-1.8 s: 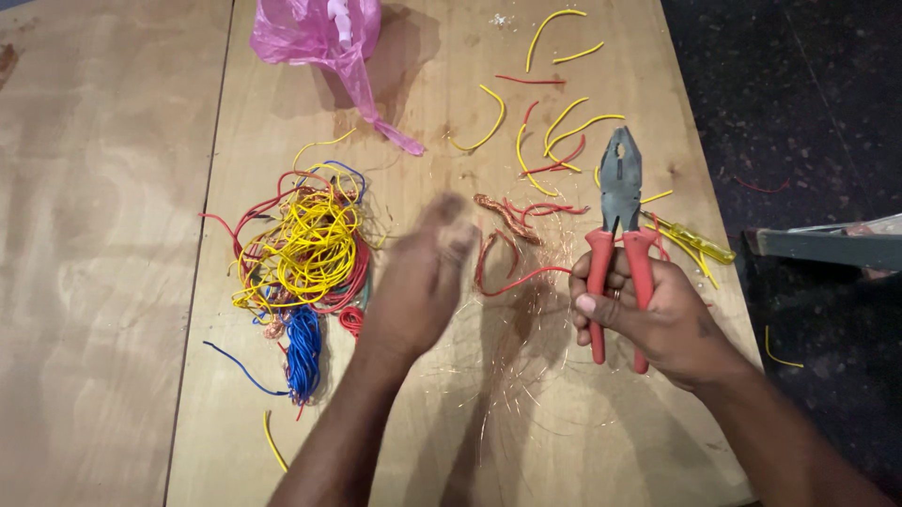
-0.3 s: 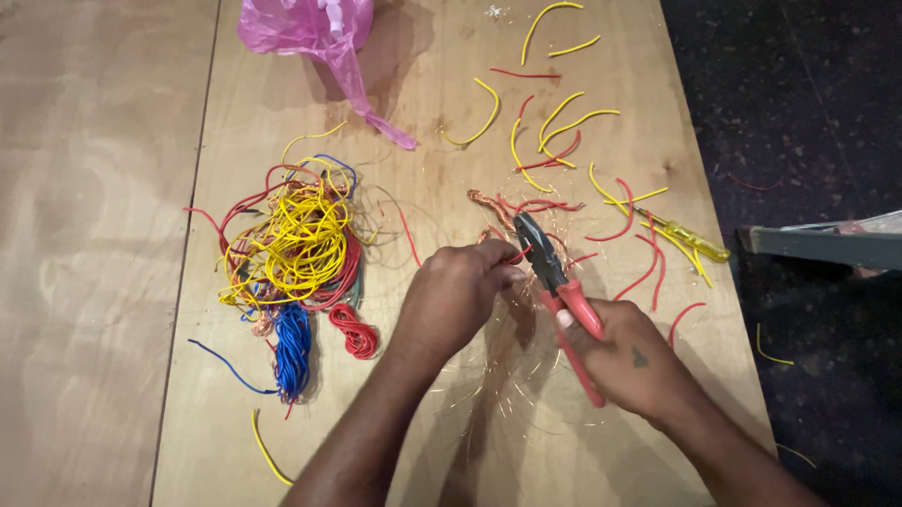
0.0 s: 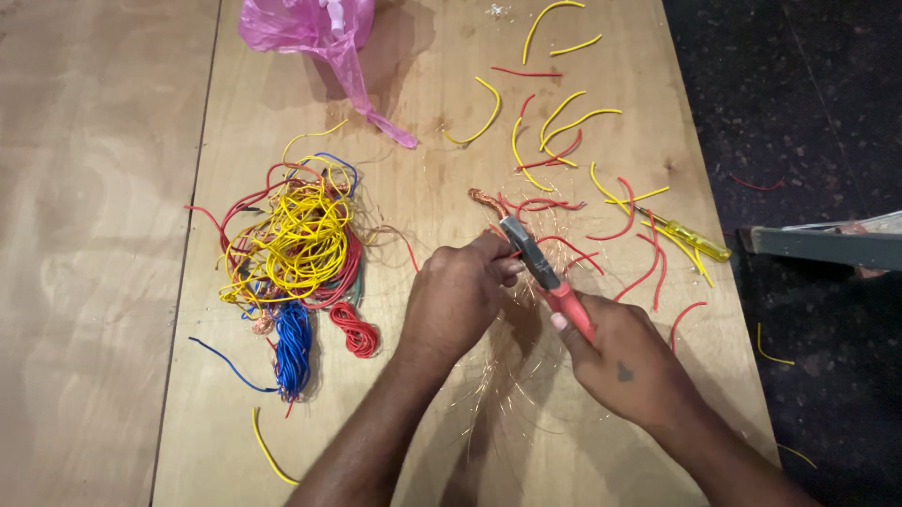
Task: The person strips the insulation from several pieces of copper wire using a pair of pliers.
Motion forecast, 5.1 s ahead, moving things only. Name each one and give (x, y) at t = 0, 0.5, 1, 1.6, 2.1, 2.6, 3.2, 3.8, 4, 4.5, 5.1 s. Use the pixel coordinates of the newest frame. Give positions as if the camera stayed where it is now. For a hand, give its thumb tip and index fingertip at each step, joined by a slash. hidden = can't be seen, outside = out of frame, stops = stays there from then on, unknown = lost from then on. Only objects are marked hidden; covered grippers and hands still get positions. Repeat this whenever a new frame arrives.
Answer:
red-handled pliers: (552, 286) (551, 284) (539, 289) (548, 297) (546, 294) (554, 290) (535, 295) (559, 282) (561, 281) (545, 297) (553, 301)
red insulated copper wire: (479, 258) (485, 257) (485, 260) (449, 251) (449, 257) (457, 271) (454, 269) (463, 266) (465, 272) (456, 283) (466, 283)
left hand: (505, 260)/(511, 256) (505, 259)/(507, 249) (534, 289)/(482, 277) (500, 270)/(501, 260) (497, 271)/(495, 263) (525, 282)/(496, 281) (501, 259)/(472, 277) (495, 263)/(509, 254) (520, 258)/(507, 259) (510, 276)/(479, 295) (515, 273)/(489, 289)
right hand: (561, 326)/(559, 317) (551, 316)/(565, 319) (529, 324)/(536, 322) (551, 329)/(545, 347) (553, 329)/(557, 315) (553, 320)/(566, 307) (526, 333)/(523, 334) (580, 313)/(571, 285) (590, 321)/(573, 310) (542, 331)/(540, 330) (539, 336)/(529, 328)

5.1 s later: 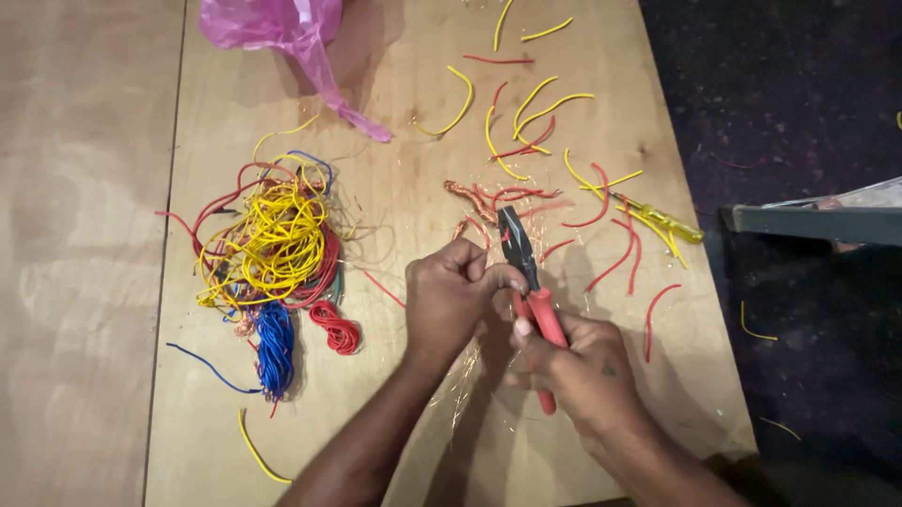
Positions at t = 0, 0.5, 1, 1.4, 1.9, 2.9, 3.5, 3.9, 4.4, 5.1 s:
red-handled pliers: (531, 292) (532, 277) (539, 278) (523, 279) (571, 268) (542, 287) (547, 296) (544, 281) (544, 275) (550, 273)
red insulated copper wire: (444, 279) (443, 258) (455, 259) (448, 267) (460, 263) (463, 279) (464, 286) (458, 275) (449, 288) (465, 247)
left hand: (493, 265)/(467, 283) (488, 246)/(489, 253) (465, 269)/(488, 256) (502, 278)/(448, 295) (506, 251)/(471, 269) (526, 282)/(476, 298) (522, 282)/(480, 299) (532, 285)/(490, 277) (479, 370)/(545, 377) (503, 254)/(506, 242)
right hand: (518, 327)/(510, 320) (530, 309)/(520, 300) (563, 311)/(554, 287) (526, 309)/(526, 315) (559, 305)/(561, 304) (539, 323)/(542, 333) (531, 333)/(523, 338) (548, 317)/(546, 314) (536, 307)/(526, 320) (551, 297)/(559, 309)

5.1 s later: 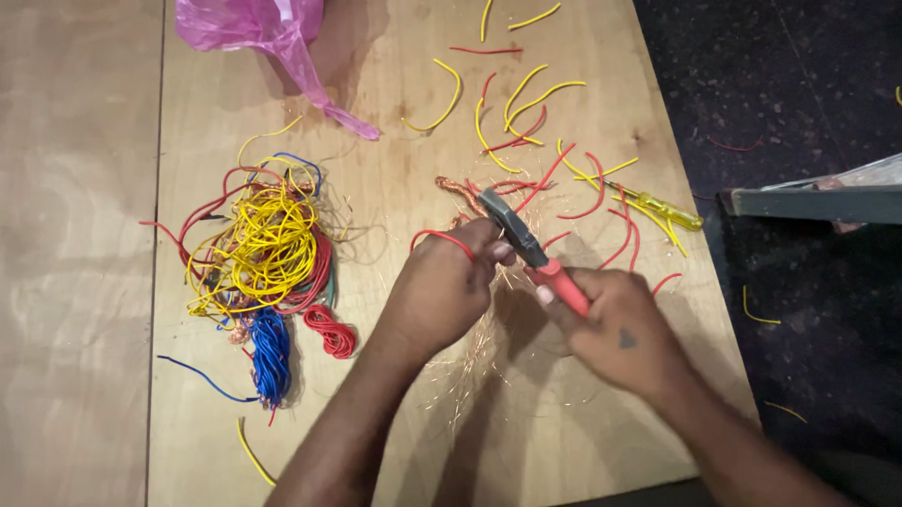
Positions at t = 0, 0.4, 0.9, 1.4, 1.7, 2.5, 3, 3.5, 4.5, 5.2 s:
red-handled pliers: (541, 266) (547, 272) (540, 282) (541, 275) (540, 279) (568, 289) (656, 250) (552, 264) (550, 271) (768, 178)
red insulated copper wire: (454, 242) (447, 255) (443, 265) (446, 255) (443, 254) (453, 255) (437, 250) (431, 239) (439, 262) (473, 312)
left hand: (493, 249)/(495, 236) (531, 273)/(478, 289) (526, 275)/(478, 294) (519, 270)/(479, 288) (524, 271)/(478, 288) (540, 270)/(483, 299) (530, 237)/(471, 264) (539, 248)/(464, 257) (524, 255)/(475, 291) (536, 267)/(517, 335)
right hand: (543, 291)/(552, 303) (539, 311)/(539, 313) (530, 324)/(523, 319) (526, 307)/(516, 298) (521, 304)/(511, 308) (540, 304)/(531, 297) (628, 254)/(612, 245) (541, 294)/(528, 307) (537, 287)/(520, 303) (732, 181)/(721, 173)

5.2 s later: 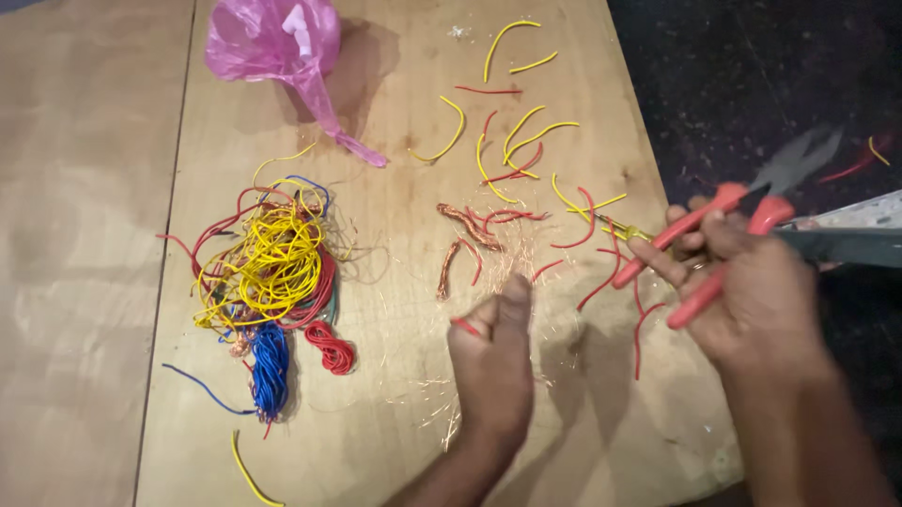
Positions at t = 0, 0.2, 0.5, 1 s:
red-handled pliers: (744, 208) (657, 219) (577, 251) (613, 238)
red insulated copper wire: (468, 327) (428, 284) (433, 271) (469, 282)
left hand: (528, 285)/(510, 351) (426, 242)/(469, 297) (432, 240)/(485, 242) (519, 263)/(534, 247)
right hand: (712, 210)/(702, 203) (640, 235)/(624, 227) (524, 286)/(537, 278) (550, 270)/(563, 256)

